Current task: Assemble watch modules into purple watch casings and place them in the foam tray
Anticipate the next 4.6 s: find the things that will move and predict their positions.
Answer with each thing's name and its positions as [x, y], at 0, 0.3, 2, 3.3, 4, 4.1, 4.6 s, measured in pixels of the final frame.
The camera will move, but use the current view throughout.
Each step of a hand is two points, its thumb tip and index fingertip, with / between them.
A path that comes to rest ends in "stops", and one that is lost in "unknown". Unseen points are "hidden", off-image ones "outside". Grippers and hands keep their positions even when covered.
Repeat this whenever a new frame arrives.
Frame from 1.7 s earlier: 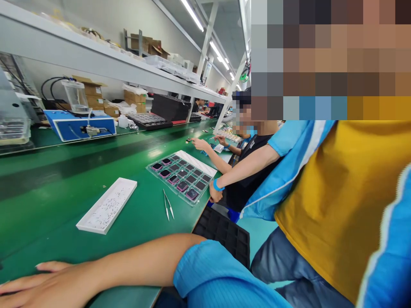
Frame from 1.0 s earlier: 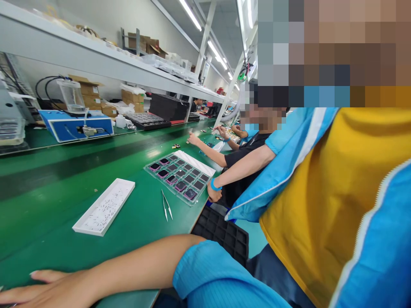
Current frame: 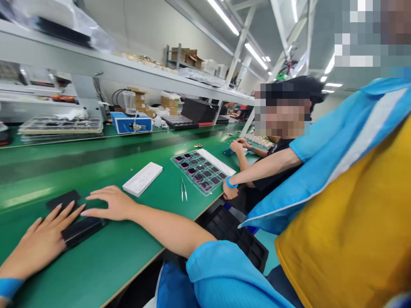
watch module with yellow-taped battery: [198, 146] [198, 146] [198, 146] [68, 222] [66, 225] stops
left hand: [74, 228]/[84, 202] [84, 222]/[81, 206] [92, 225]/[90, 205] [63, 230]/[69, 209] [64, 228]/[67, 210] [62, 229]/[64, 211] [64, 235]/[65, 214]
right hand: [83, 217]/[84, 204] [87, 206]/[88, 199] [179, 144]/[183, 144] [74, 221]/[72, 213] [76, 217]/[67, 217] [72, 221]/[66, 222] [70, 229]/[71, 227]

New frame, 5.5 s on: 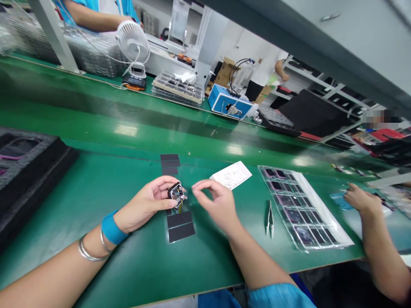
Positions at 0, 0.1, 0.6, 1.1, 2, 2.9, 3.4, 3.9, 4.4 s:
watch module with yellow-taped battery: [177, 194] [177, 196] [178, 195] [169, 184] [174, 201] [162, 187] [162, 189] [162, 191] [169, 200]
small black adhesive pad: hidden hidden hidden hidden hidden hidden hidden [184, 204] [176, 202]
left hand: [177, 202]/[178, 183] [179, 205]/[180, 184] [183, 207]/[181, 186] [170, 187]/[170, 172] [183, 197]/[184, 193] [170, 184]/[170, 179] unknown
right hand: [197, 189]/[196, 191] [186, 198]/[186, 199] [187, 198]/[185, 202] [175, 210]/[177, 202] [185, 191]/[183, 180] [167, 206]/[169, 206] [164, 210]/[166, 209] [184, 199]/[187, 198] [177, 204]/[182, 194]

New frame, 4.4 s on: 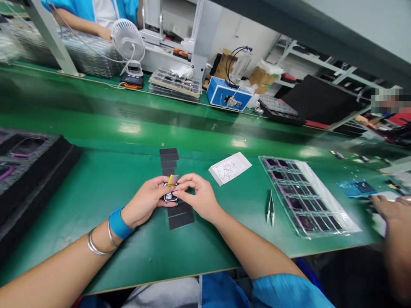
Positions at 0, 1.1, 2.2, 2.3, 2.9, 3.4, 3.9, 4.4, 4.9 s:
watch module with yellow-taped battery: [170, 192] [173, 194] [170, 188] [170, 188] [174, 190] [175, 186] [83, 136] outside hidden
left hand: [180, 186]/[178, 185] [180, 195]/[181, 187] [172, 191]/[178, 176] [173, 187]/[178, 176] [180, 188]/[185, 179] [180, 186]/[184, 174] [94, 138]/[71, 120] [5, 129]/outside outside
right hand: [174, 193]/[179, 183] [180, 185]/[179, 185] [176, 191]/[168, 193] [176, 191]/[168, 193] [175, 196]/[172, 174] [176, 192]/[174, 170] [170, 199]/[166, 181] stops

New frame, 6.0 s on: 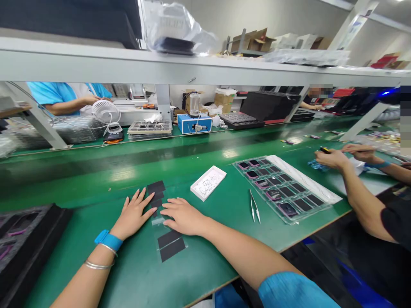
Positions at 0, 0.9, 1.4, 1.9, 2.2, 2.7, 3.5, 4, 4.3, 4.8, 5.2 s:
right hand: [164, 224]/[159, 214] [162, 226]/[162, 205] [164, 226]/[161, 207] unknown

